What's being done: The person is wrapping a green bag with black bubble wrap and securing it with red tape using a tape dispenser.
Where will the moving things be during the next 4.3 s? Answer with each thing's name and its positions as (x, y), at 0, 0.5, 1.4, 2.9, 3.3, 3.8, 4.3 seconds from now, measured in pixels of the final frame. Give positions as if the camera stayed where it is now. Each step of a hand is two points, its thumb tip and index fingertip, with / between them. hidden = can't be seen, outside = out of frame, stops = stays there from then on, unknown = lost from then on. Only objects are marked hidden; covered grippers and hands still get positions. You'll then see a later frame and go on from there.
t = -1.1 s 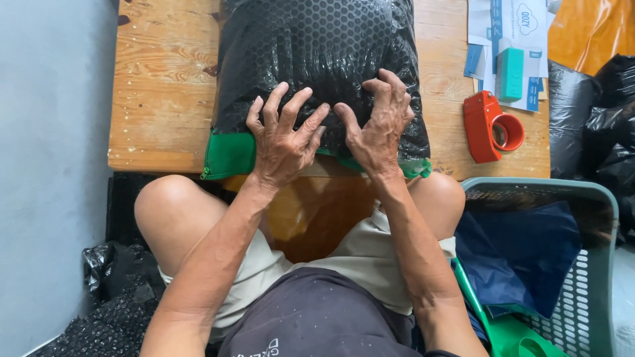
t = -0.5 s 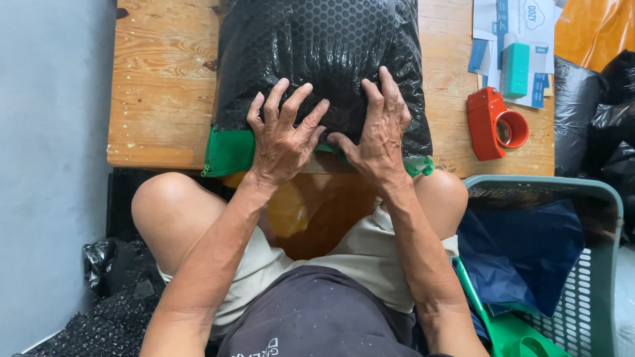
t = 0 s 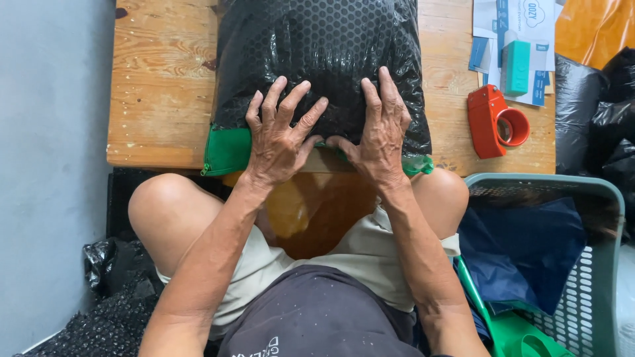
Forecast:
left hand: (319, 134)/(326, 100) (317, 122)/(323, 100) (316, 126)/(305, 128) (320, 127)/(311, 124) (320, 119)/(324, 117) (319, 116)/(313, 117) (291, 118)/(297, 115)
right hand: (325, 143)/(364, 80) (332, 119)/(357, 79) (312, 123)/(356, 87) (332, 106)/(358, 85) (331, 106)/(357, 85) (323, 111)/(357, 84) (353, 104)/(391, 66)

